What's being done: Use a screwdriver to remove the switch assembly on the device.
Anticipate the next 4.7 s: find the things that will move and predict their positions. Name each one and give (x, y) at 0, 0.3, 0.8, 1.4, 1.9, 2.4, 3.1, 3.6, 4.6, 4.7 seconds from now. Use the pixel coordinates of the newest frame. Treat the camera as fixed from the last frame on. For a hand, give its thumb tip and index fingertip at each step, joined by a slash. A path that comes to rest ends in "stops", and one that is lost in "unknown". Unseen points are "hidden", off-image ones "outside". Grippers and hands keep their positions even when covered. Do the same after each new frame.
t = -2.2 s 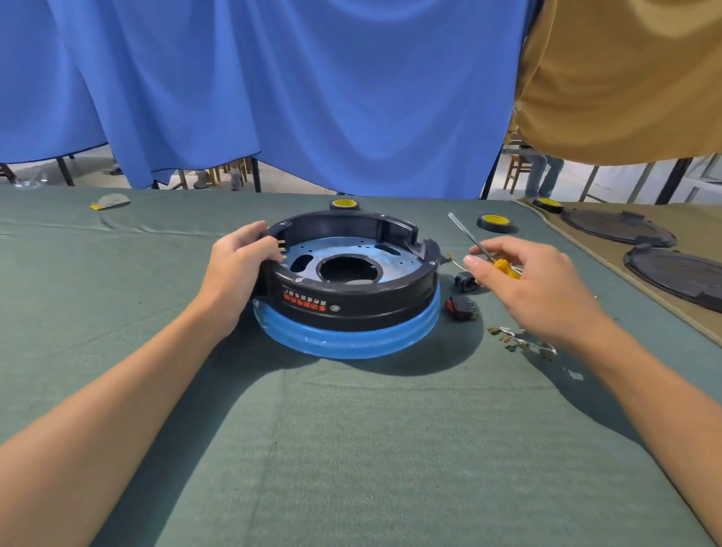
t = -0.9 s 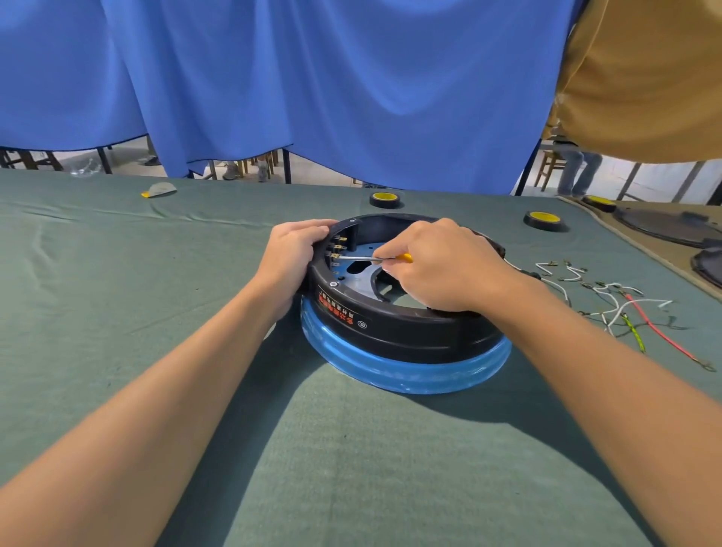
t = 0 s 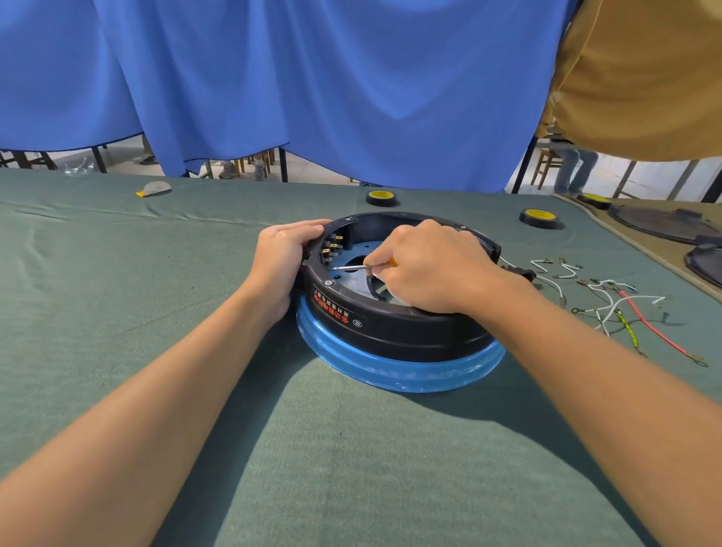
round black and blue appliance base: (399, 305) (400, 303) (403, 304) (394, 275) (397, 277) (396, 271) (399, 268) (398, 267) (396, 263) (394, 262)
yellow-handled screwdriver: (381, 264) (381, 265) (518, 255) (494, 194) (475, 196) (433, 204) (390, 298) (400, 302) (402, 295) (404, 295)
red and black rocker switch: hidden hidden hidden (297, 274) (320, 282) (339, 278) (346, 276) stops
left hand: (316, 237)/(334, 226) (316, 236)/(334, 226) (314, 233)/(333, 225) (298, 231)/(319, 220) (319, 231)/(332, 208) (323, 234)/(351, 224) (327, 233)/(351, 232) stops
right hand: (383, 258)/(370, 265) (380, 260)/(361, 264) (492, 269)/(515, 277) (475, 235)/(468, 232) (458, 236)/(442, 214) (443, 212)/(424, 208) (399, 317)/(389, 299) (399, 305)/(409, 319) (405, 289)/(391, 295) (407, 283)/(393, 290)

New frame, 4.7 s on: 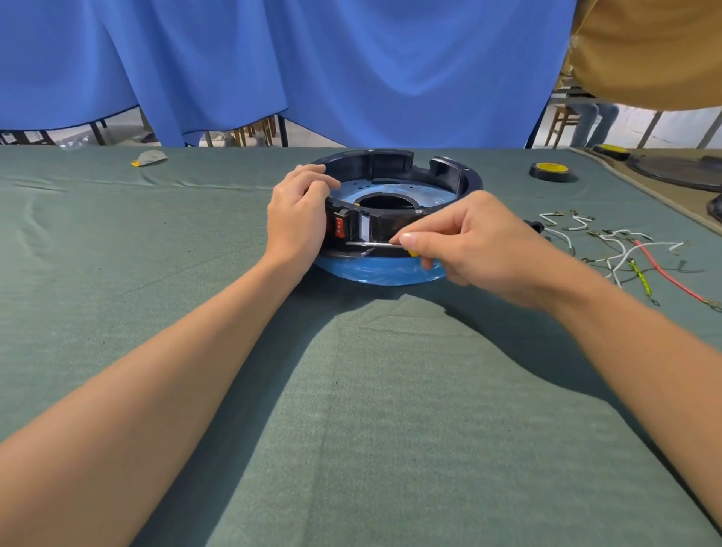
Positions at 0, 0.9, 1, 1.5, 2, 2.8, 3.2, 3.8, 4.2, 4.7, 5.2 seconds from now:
yellow-handled screwdriver: (402, 247) (421, 251) (417, 254) (414, 252) (426, 245) (412, 226) (425, 239) (436, 217) (402, 228) (398, 233) (356, 311)
red and black rocker switch: (341, 227) (341, 227) (341, 227) (341, 227) (347, 225) (346, 228) (343, 230) (339, 229) (338, 229) (342, 299) (340, 302)
right hand: (404, 234)/(390, 242) (410, 240)/(412, 260) (404, 247)/(403, 262) (412, 235)/(418, 268) (437, 223)/(468, 259) (425, 194)/(456, 246) (437, 210)/(471, 250) (449, 181)/(479, 237) (387, 194)/(420, 240) (393, 212)/(411, 261) (339, 310)/(321, 279)

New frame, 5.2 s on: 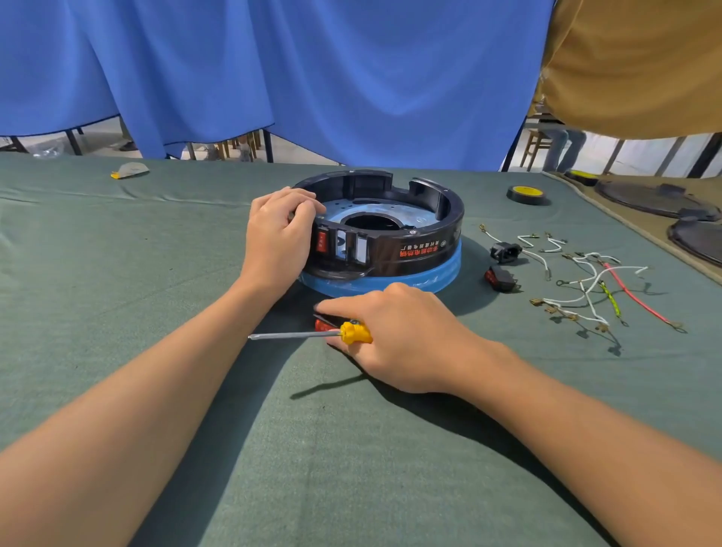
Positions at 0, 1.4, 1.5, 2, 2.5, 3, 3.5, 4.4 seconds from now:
round black and blue appliance base: (378, 235) (380, 236) (377, 236) (358, 248) (351, 276) (350, 304) (370, 323) (379, 324)
yellow-handled screwdriver: (343, 333) (530, 290) (542, 270) (542, 218) (474, 214) (456, 258) (449, 230) (360, 237)
red and black rocker switch: (327, 324) (513, 306) stops
red and black rocker switch: (323, 241) hidden hidden (269, 233) hidden hidden hidden hidden
left hand: (302, 203)/(327, 211) (323, 207)/(311, 188) (321, 212)/(294, 195) (286, 209)/(273, 178) (283, 208)/(294, 204) (298, 206)/(309, 208) (295, 180)/(315, 200) (297, 217)/(322, 215)
right hand: (326, 331)/(307, 300) (502, 311)/(499, 290) (516, 290)/(509, 277) (500, 218)/(502, 245) (438, 218)/(478, 251) (428, 274)/(493, 281) (423, 230)/(442, 262) (345, 236)/(354, 251)

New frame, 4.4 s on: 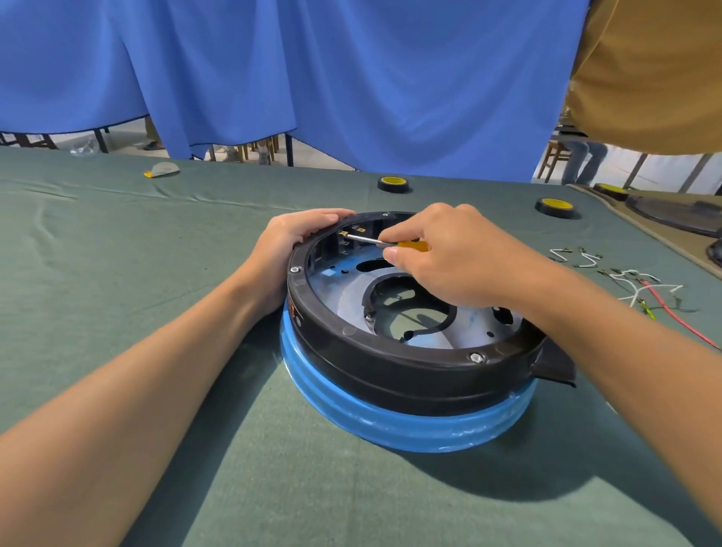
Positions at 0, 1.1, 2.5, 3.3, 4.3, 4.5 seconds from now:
round black and blue appliance base: (412, 333) (418, 338) (390, 268) (402, 249) (415, 246) (420, 248)
yellow-handled screwdriver: (400, 245) (378, 252) (450, 183) (491, 199) (604, 225) (585, 242)
red and black rocker switch: hidden hidden hidden (300, 221) (549, 233) (537, 259)
left hand: (335, 222)/(359, 221) (337, 227)/(356, 223) (285, 197)/(294, 217) (309, 219)/(303, 221) (555, 221)/(549, 213) (502, 240)/(485, 228)
right hand: (387, 243)/(393, 259) (361, 250)/(379, 285) (456, 204)/(445, 201) (488, 200)/(496, 209) (568, 243)/(571, 237) (559, 256)/(561, 263)

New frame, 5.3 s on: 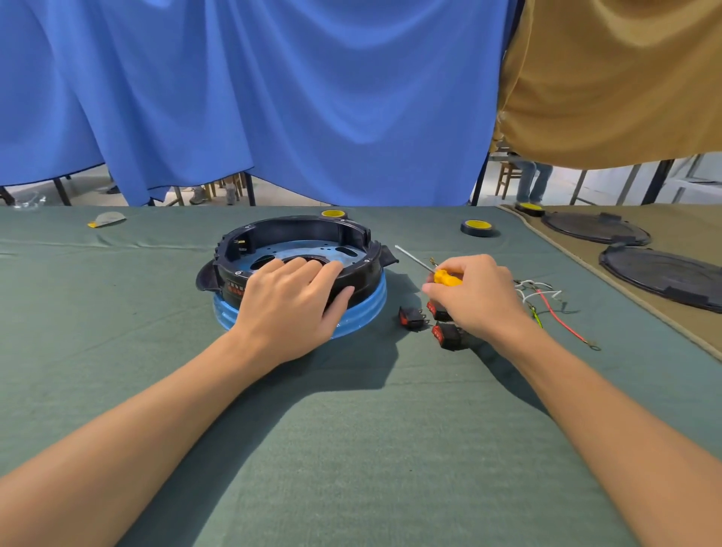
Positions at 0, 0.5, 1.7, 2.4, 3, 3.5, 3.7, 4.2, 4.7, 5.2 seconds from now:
round black and blue appliance base: (300, 276) (295, 282) (297, 291) (295, 293) (298, 293) (296, 291) (297, 290) (294, 282) (299, 274) (303, 265)
yellow-handled screwdriver: (438, 274) (388, 216) (284, 248) (277, 245) (272, 238) (268, 233) (341, 205) (371, 233) (381, 234) (386, 228)
left hand: (348, 282)/(331, 274) (239, 227)/(225, 212) (241, 228)/(255, 228) (236, 225)/(251, 226) (228, 228)/(249, 229) (227, 227)/(247, 226) (225, 228)/(247, 228) (235, 223)/(243, 226) (238, 223)/(254, 220) (237, 230)/(248, 225)
right hand: (423, 281)/(428, 291) (383, 212)/(380, 234) (272, 249)/(272, 259) (280, 246)/(279, 257) (274, 237)/(268, 247) (264, 234)/(260, 244) (328, 216)/(339, 220) (362, 250)/(369, 245) (376, 242)/(390, 243) (365, 238)/(388, 245)

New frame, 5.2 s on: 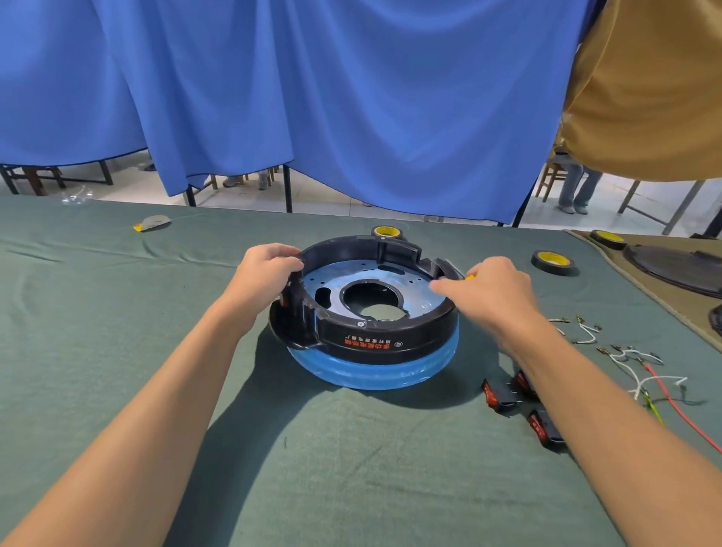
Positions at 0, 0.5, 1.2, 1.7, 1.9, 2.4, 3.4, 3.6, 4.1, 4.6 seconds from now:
round black and blue appliance base: (371, 312) (368, 303) (373, 298) (371, 296) (372, 297) (373, 297) (370, 295) (371, 296) (369, 294) (363, 287)
yellow-handled screwdriver: (469, 276) (458, 270) (371, 346) (352, 326) (355, 329) (343, 332) (355, 349) (364, 339) (379, 327) (384, 325)
red and black rocker switch: hidden (298, 308) (306, 308) (306, 308) (306, 308) (306, 308) (305, 307) (305, 308) (315, 305) (320, 305)
right hand: (441, 283)/(472, 298) (441, 283)/(455, 288) (362, 349)/(359, 336) (351, 334)/(351, 330) (356, 338)/(357, 336) (359, 356)/(354, 352) (347, 357)/(357, 343) (349, 335)/(363, 340) (418, 276)/(416, 295) (401, 280)/(410, 316)

